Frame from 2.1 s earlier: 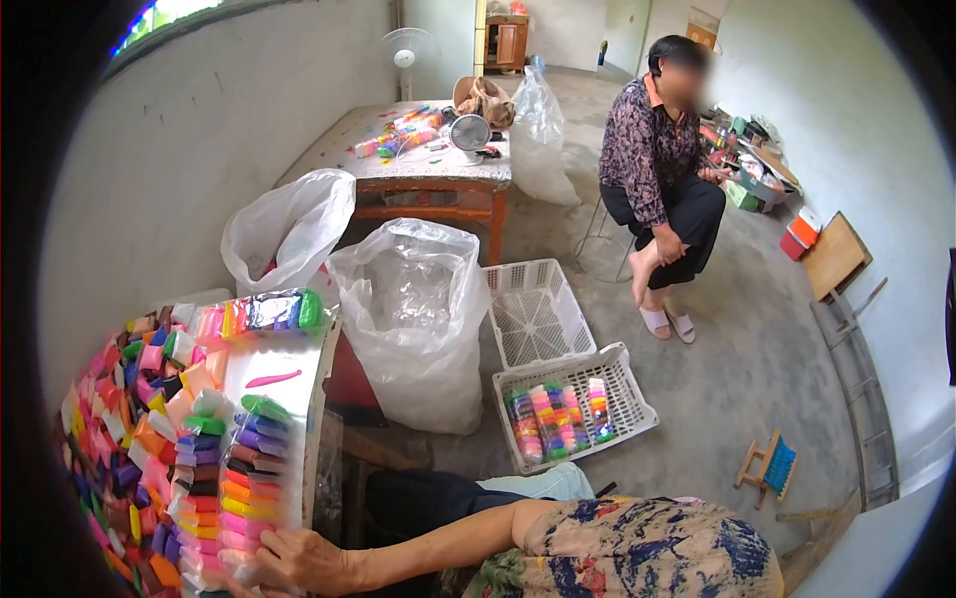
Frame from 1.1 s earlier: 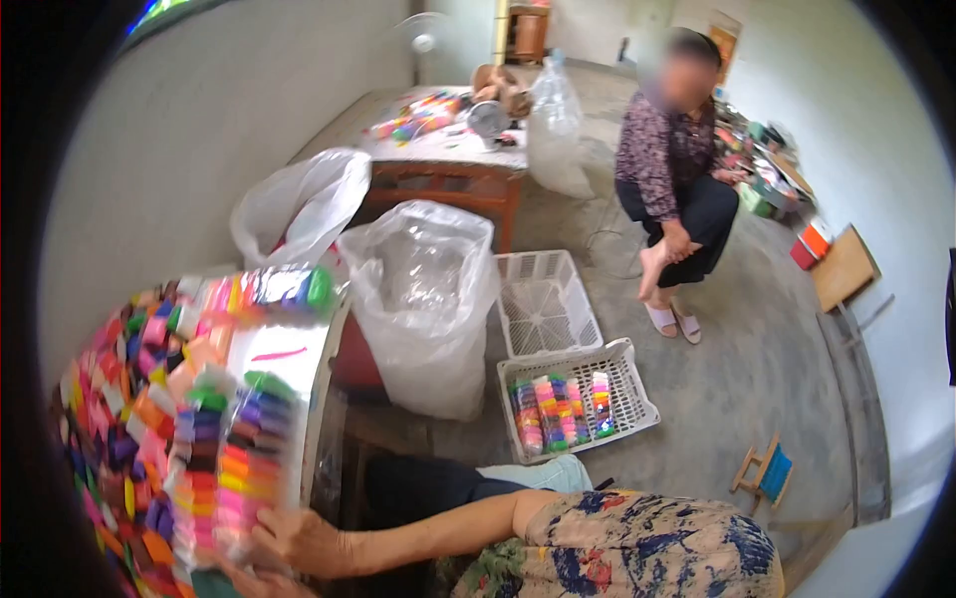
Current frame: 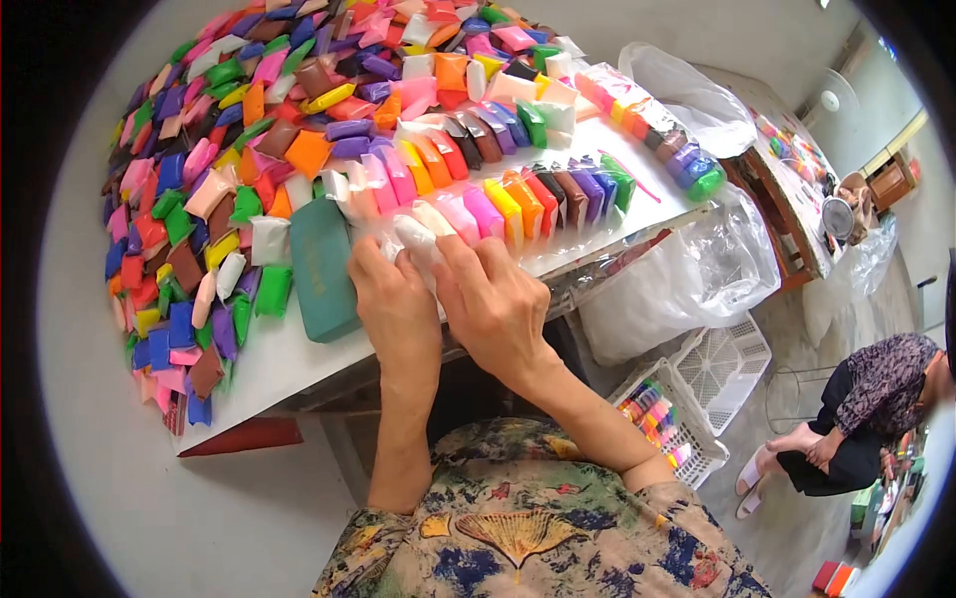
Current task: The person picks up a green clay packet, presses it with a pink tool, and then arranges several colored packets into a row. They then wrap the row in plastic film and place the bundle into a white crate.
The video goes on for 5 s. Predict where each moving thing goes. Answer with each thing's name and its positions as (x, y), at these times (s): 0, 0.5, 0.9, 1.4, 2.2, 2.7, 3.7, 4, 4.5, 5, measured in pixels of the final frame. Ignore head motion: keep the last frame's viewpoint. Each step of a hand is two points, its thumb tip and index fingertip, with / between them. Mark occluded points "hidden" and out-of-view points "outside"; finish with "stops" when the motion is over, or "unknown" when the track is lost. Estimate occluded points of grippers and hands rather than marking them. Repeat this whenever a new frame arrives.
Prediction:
row of colored clay packets: (515, 209) (504, 210) (507, 210) (522, 208) (537, 205) (541, 201) (539, 197) (524, 222) (524, 209) (509, 215)
clear plastic wrapping film: (535, 251) (525, 257) (526, 258) (525, 274) (534, 259) (537, 262) (533, 259) (523, 272) (512, 273) (497, 281)
left hand: (402, 254)/(378, 237) (402, 259)/(397, 252) (404, 273)/(392, 255) (405, 202)/(381, 146) (567, 224)/(559, 149) (560, 217)/(571, 149) (555, 216)/(570, 150) (564, 212)/(561, 150) (539, 158)/(539, 165) (530, 146)/(533, 164)
right hand: (443, 268)/(450, 244) (420, 269)/(428, 265) (444, 290)/(452, 281) (648, 214)/(670, 181) (580, 213)/(628, 164) (596, 211)/(622, 160) (610, 196)/(621, 181) (594, 221)/(640, 164) (514, 239)/(569, 144) (488, 247)/(543, 145)

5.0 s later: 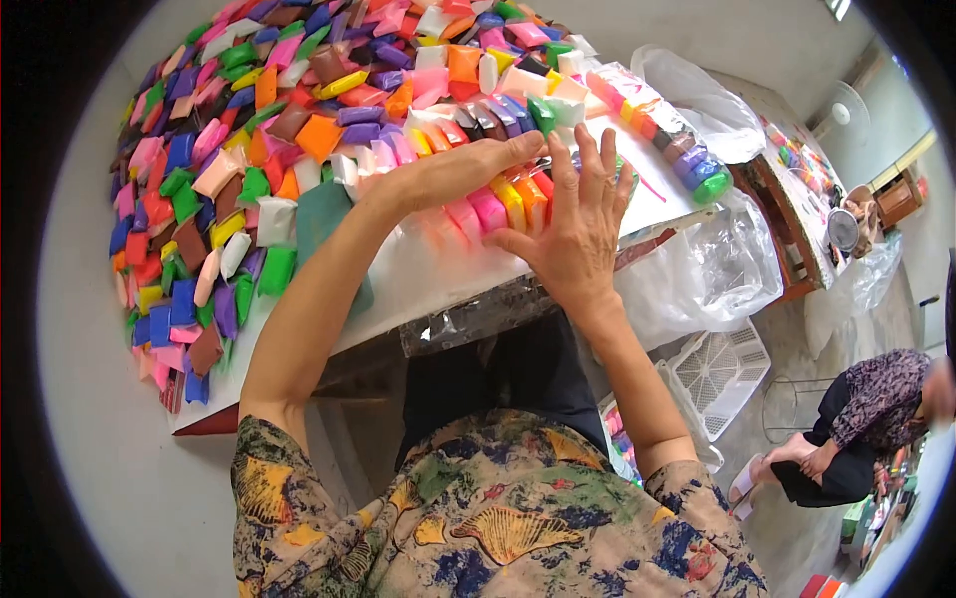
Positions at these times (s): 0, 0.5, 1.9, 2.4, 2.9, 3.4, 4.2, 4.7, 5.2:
row of colored clay packets: (515, 205) (492, 212) (509, 204) (512, 204) (518, 201) (519, 203) (521, 203) stops
clear plastic wrapping film: (500, 269) (476, 262) (516, 257) (523, 254) (532, 251) (530, 250) (518, 248) stops
left hand: (539, 138)/(541, 158) (529, 146)/(540, 145) (535, 143)/(549, 154) (532, 144)/(546, 157) (535, 143)/(547, 159) (533, 146)/(550, 158) (536, 148)/(549, 159) (532, 151)/(552, 154) (540, 150)/(560, 153)
right hand: (493, 236)/(551, 137) (460, 259)/(511, 156) (421, 253)/(435, 263) (427, 263)/(454, 265) (444, 239)/(464, 261) (446, 251)/(472, 271) (480, 248)/(517, 249) (503, 252)/(538, 254) (529, 224)/(552, 230)

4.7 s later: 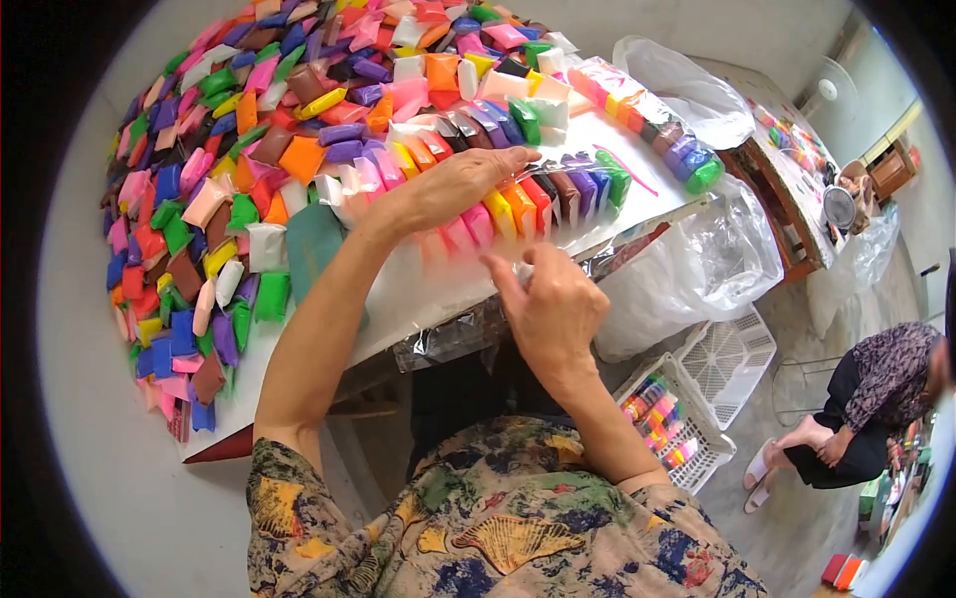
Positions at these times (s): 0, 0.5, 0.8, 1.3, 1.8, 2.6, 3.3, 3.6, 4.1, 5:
clear plastic wrapping film: (511, 257) (508, 258) (515, 260) (517, 261) (522, 259) (519, 271) (541, 205) (536, 194) (526, 206) (518, 210)
left hand: (515, 156)/(536, 156) (523, 155)/(545, 155) (529, 160)/(544, 150) (544, 181)/(550, 158) (549, 186)/(558, 166) (525, 169)/(532, 166) (534, 257)/(523, 205) (518, 259)/(520, 209) (499, 219)/(488, 215) (489, 208)/(463, 219)
right hand: (494, 262)/(529, 261) (518, 231)/(543, 234) (553, 223)/(577, 228) (556, 216)/(585, 223) (581, 206)/(594, 213) (574, 282)/(566, 265) (577, 226)/(572, 220) (568, 214)/(570, 208) (565, 191)/(568, 193) (530, 192)/(559, 182)

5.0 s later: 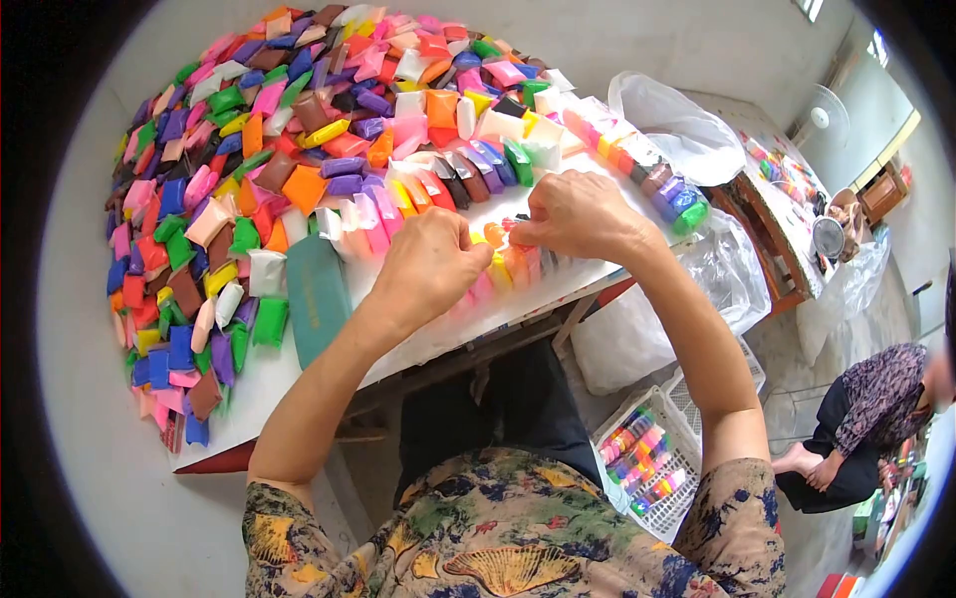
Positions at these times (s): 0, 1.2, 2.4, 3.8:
row of colored clay packets: (505, 257) (503, 267) (531, 246) (518, 250)
clear plastic wrapping film: (508, 254) (506, 264) (562, 237) (553, 239)
left hand: (480, 251)/(456, 261) (470, 252)/(450, 257) (541, 235)/(545, 228) (545, 226)/(526, 229)
right hand: (520, 237)/(549, 226) (503, 236)/(534, 212) (600, 233)/(602, 224) (636, 195)/(641, 186)

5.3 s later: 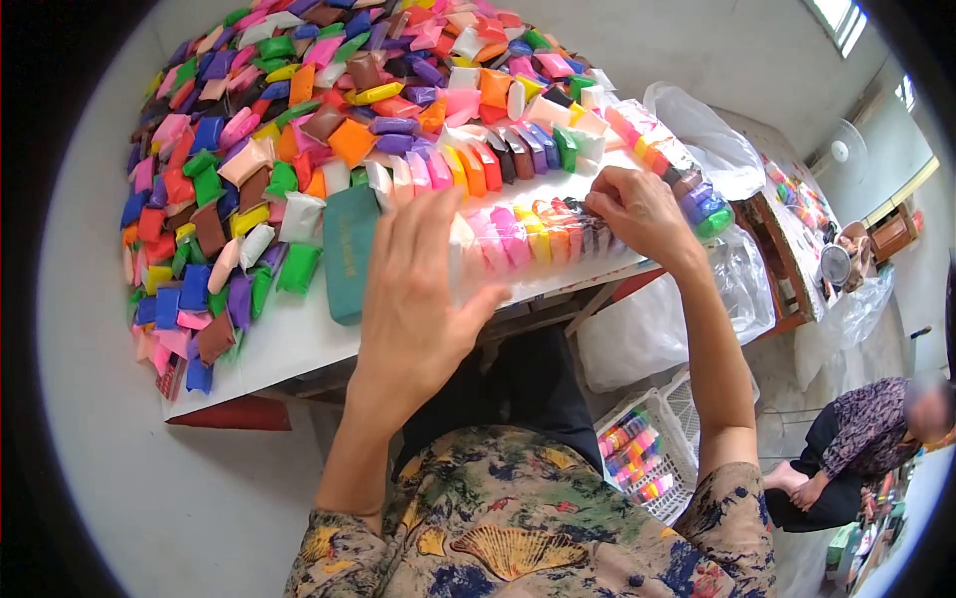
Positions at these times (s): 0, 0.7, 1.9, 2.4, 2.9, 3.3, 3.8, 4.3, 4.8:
row of colored clay packets: (535, 236) (530, 238) (535, 236) (535, 234) (540, 245) (538, 246) (547, 238) (562, 226) (546, 233)
clear plastic wrapping film: (538, 233) (519, 242) (527, 241) (526, 239) (534, 248) (532, 249) (538, 244) (573, 221) (541, 236)
left hand: (482, 277)/(463, 203) (462, 290)/(434, 256) (461, 253)/(447, 249) (437, 238)/(447, 244) (431, 224)/(436, 252) (432, 232)/(428, 259) (427, 238)/(426, 258) stops
right hand: (596, 197)/(603, 197) (516, 220)/(505, 207) (500, 228)/(500, 220) (491, 224)/(499, 218) (485, 219)/(506, 222) (490, 226)/(511, 224) (510, 219)/(509, 201) (484, 248)/(475, 236) (572, 238)/(577, 223)

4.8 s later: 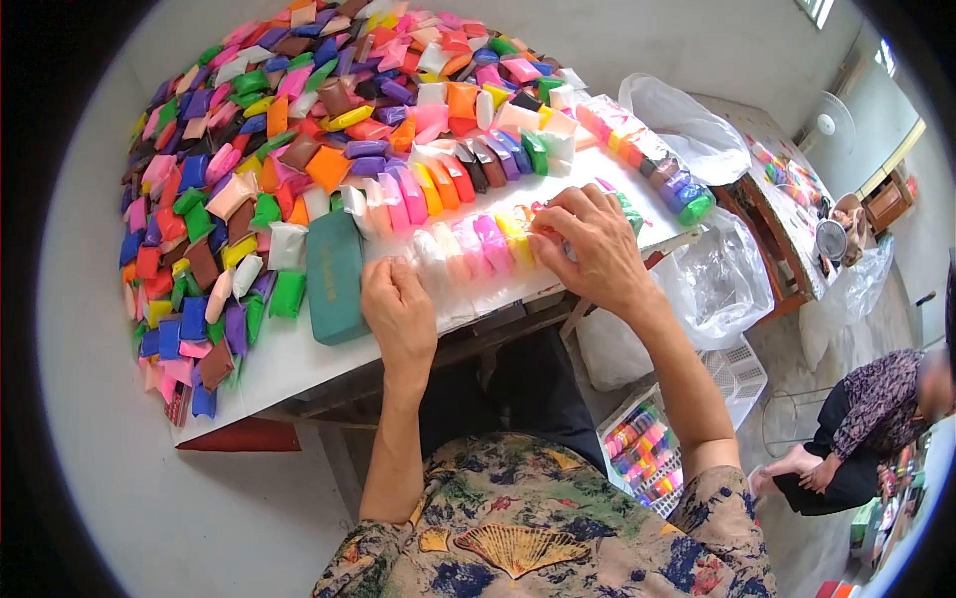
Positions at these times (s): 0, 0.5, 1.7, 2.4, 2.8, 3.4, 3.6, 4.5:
row of colored clay packets: (515, 239) (525, 238) (516, 239) (526, 225) (528, 231) (532, 229) (532, 232) (562, 231)
clear plastic wrapping film: (511, 242) (525, 238) (520, 235) (532, 221) (533, 228) (537, 227) (537, 230) (562, 231)
left hand: (401, 262)/(404, 270) (477, 271)/(458, 234) (463, 295)/(425, 234) (446, 244)/(404, 222) (447, 250)/(426, 230) (455, 265)/(425, 231) (453, 266)/(427, 238) (518, 271)/(471, 214)
right hand: (540, 242)/(544, 226) (501, 258)/(498, 238) (589, 265)/(583, 204) (620, 232)/(612, 185) (605, 243)/(623, 179) (610, 229)/(643, 188) (617, 245)/(657, 200) (532, 247)/(566, 197)

